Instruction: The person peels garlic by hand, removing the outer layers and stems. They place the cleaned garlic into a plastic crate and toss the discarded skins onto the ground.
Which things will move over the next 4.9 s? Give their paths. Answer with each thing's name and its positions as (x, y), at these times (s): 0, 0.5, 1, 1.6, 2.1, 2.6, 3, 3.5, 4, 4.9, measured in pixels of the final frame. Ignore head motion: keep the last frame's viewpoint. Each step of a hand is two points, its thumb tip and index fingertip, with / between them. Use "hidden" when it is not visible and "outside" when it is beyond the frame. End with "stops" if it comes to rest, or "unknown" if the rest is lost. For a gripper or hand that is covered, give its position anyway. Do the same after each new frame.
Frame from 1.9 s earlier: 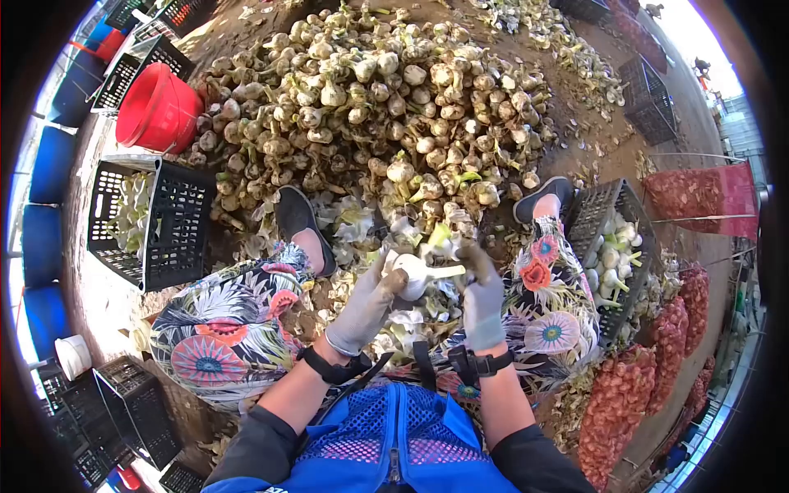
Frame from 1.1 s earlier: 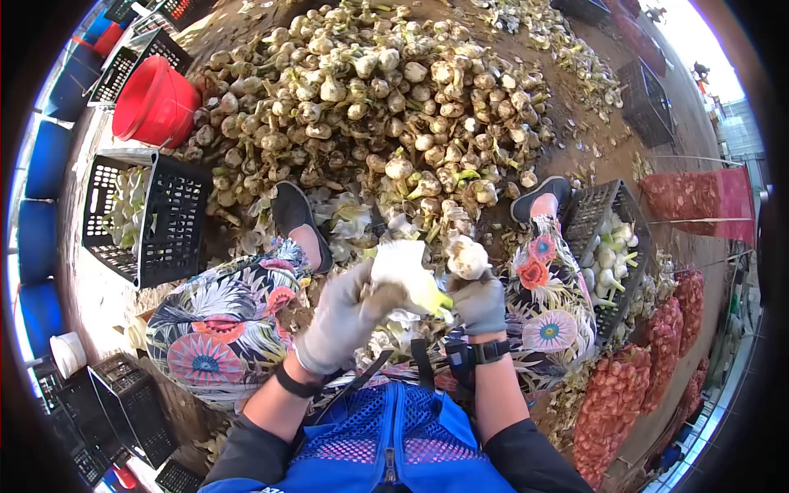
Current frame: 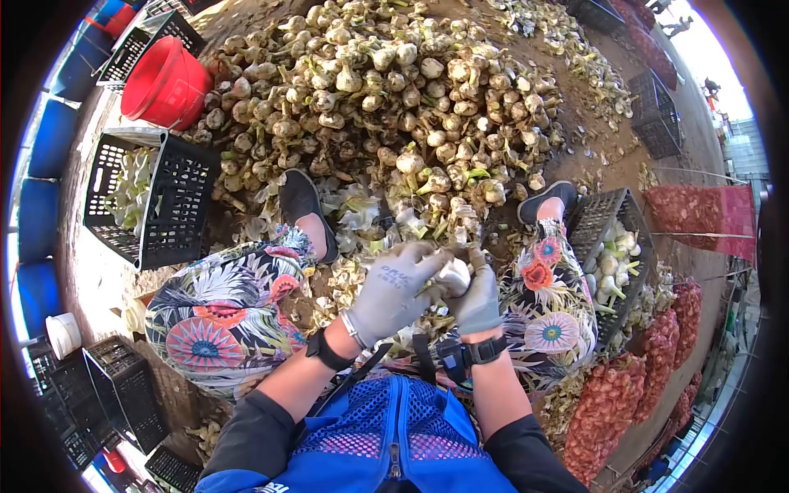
large garlic bulb with thick stem: (439, 182) (439, 182) (439, 182) (439, 182) (439, 182) (439, 182) (439, 182) (439, 182) (424, 198) (384, 238)
left hand: (431, 275)/(437, 251) (413, 306)/(428, 296) (437, 300)/(437, 288) (417, 270)/(421, 270) (431, 293)/(438, 301) (435, 311)/(430, 283) (417, 268)/(405, 267) (413, 264)/(399, 260) (405, 257)/(392, 255) (392, 252)/(381, 224)
right hand: (474, 249)/(455, 245) (472, 246)/(453, 248) (470, 253)/(443, 256) (477, 251)/(453, 253) (482, 257)/(468, 259) (486, 272)/(489, 251) (445, 181)/(443, 159) (450, 196)/(446, 193) (430, 189)/(432, 157) (413, 239)/(415, 227)

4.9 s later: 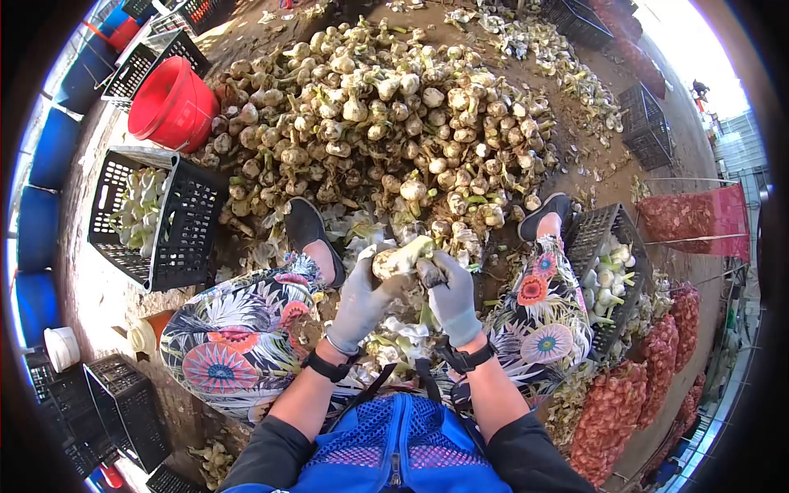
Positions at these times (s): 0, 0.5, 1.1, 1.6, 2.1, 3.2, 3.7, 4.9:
large garlic bulb with thick stem: (394, 264) (398, 268) (396, 279) (402, 298) (459, 268) (410, 273) (396, 300) (461, 270)
left hand: (405, 277)/(393, 251) (394, 271)/(394, 249) (381, 270)/(406, 260) (396, 284)/(421, 273) (382, 271)/(384, 259) (423, 287)/(407, 251) (386, 268)/(410, 272) (376, 282)/(383, 278)
right hand: (423, 265)/(424, 253) (424, 269)/(420, 253) (425, 278)/(418, 253) (438, 277)/(437, 250) (477, 255)/(474, 253) (438, 272)/(432, 267) (432, 296)/(420, 276) (484, 269)/(474, 265)

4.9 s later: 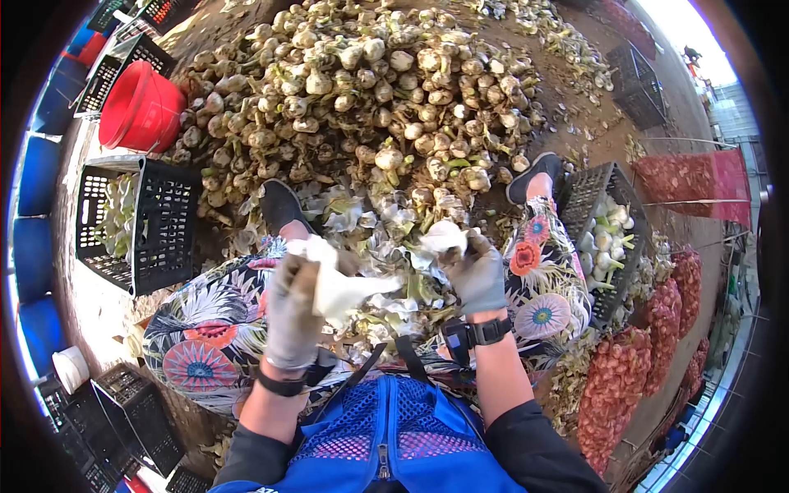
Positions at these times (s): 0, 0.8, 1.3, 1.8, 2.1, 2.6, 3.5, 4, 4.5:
large garlic bulb with thick stem: (444, 239) (456, 239) (443, 267) (437, 263) (436, 260) (427, 254) hidden hidden hidden
round garlic bulb with green stem: (388, 159) (388, 159) (388, 159) (388, 159) (388, 159) (388, 159) (388, 159) (388, 159) (366, 237)
left hand: (335, 262)/(343, 257) (408, 323)/(405, 313) (416, 280)/(410, 280) (401, 281)/(401, 259) (410, 300)/(404, 282) (430, 313)/(425, 307) (411, 286)/(390, 270) (378, 248)/(372, 243) (368, 242)/(359, 213)
right hand: (466, 237)/(455, 233) (480, 225)/(462, 216) (474, 237)/(443, 231) (468, 228)/(440, 236) (466, 231)/(442, 236) (418, 249)/(426, 235) (604, 222)/(613, 214) (386, 176)/(400, 173) (391, 239)/(377, 221)

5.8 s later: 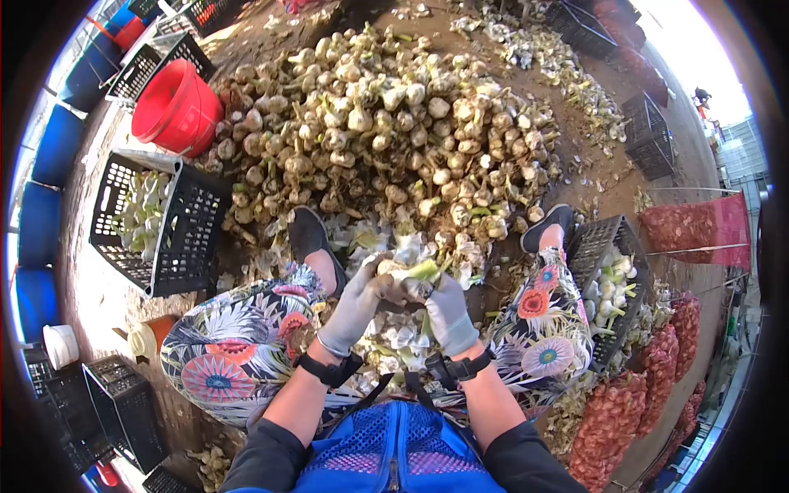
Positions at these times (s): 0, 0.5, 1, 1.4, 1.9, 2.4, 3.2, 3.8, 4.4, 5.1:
round garlic bulb with green stem: (397, 276) (403, 329) (417, 332) (446, 280) (441, 300) (440, 286) hidden hidden hidden hidden
garlic bulb with long yellow-green stem: hidden hidden hidden hidden hidden hidden hidden (441, 268) (403, 286) (421, 340)
left hand: (383, 278)/(392, 260) (397, 312)/(426, 324) (423, 333)/(427, 318) (354, 303)/(353, 287) (425, 313)/(429, 301) (427, 319)/(415, 299) (413, 318)/(401, 305) (439, 297)/(419, 254) (414, 297)/(404, 267) (420, 321)/(429, 330)
right hand: (415, 284)/(409, 276) (427, 322)/(426, 297) (456, 351)/(452, 325) (480, 269)/(464, 273) (469, 290)/(454, 280) (471, 277)/(454, 280) (564, 261)/(570, 249) (469, 253)/(467, 240) (435, 287)/(429, 283) (426, 285)/(425, 262)

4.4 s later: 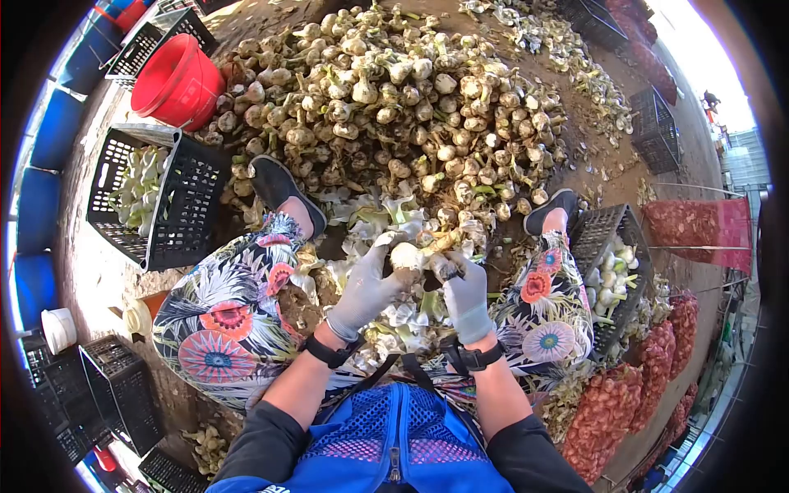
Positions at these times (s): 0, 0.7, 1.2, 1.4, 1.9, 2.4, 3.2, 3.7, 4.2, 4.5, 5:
garlic bulb with long yellow-green stem: (406, 259) (422, 315) (407, 263) (431, 265) (415, 260) (424, 272) (567, 263) hidden hidden hidden hidden
small garlic bulb with thin stem: hidden hidden hidden hidden hidden hidden hidden hidden (430, 254) (413, 265) (417, 264)
left hand: (416, 269)/(407, 239) (422, 294)/(430, 306) (411, 267)/(413, 265) (413, 270)/(414, 266) (409, 269)/(404, 258) (405, 277)/(415, 264) (378, 258)/(380, 251) (407, 277)/(400, 263) (424, 280)/(411, 236) (422, 280)/(411, 248) (421, 284)/(413, 249)
right hand: (438, 261)/(432, 257) (429, 259)/(429, 235) (431, 270)/(427, 259) (456, 255)/(449, 253) (431, 271)/(433, 259) (449, 266)/(447, 259) (588, 282)/(575, 271) (476, 235)/(486, 228) (459, 244)/(428, 243) (452, 263)/(445, 256) (441, 268)/(438, 256)

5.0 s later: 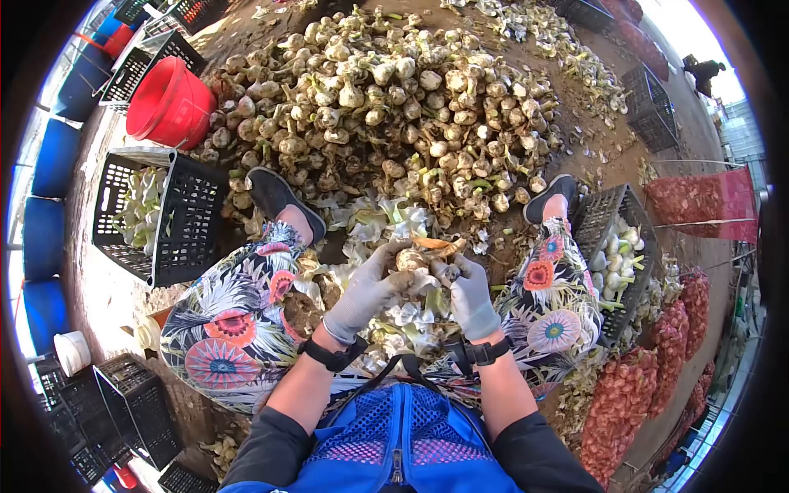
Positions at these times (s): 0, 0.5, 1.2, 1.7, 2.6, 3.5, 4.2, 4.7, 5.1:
small garlic bulb with thin stem: (412, 261) (398, 269) (402, 261) (407, 282) (409, 298) (464, 257) (447, 278) (446, 267) (435, 270)
left hand: (416, 280)/(407, 247) (404, 272)/(396, 252) (402, 266)/(396, 241) (402, 286)/(404, 258) (403, 271)/(422, 285) (381, 250)/(373, 231) (422, 274)/(422, 254) (419, 281)/(410, 281) (414, 277)/(412, 275)
right hand: (437, 263)/(433, 252) (456, 250)/(452, 246) (434, 269)/(426, 261) (445, 271)/(423, 253) (433, 276)/(418, 265) (485, 258)/(470, 252) (477, 258)/(459, 258) (464, 262)/(467, 257) (443, 273)/(452, 270)

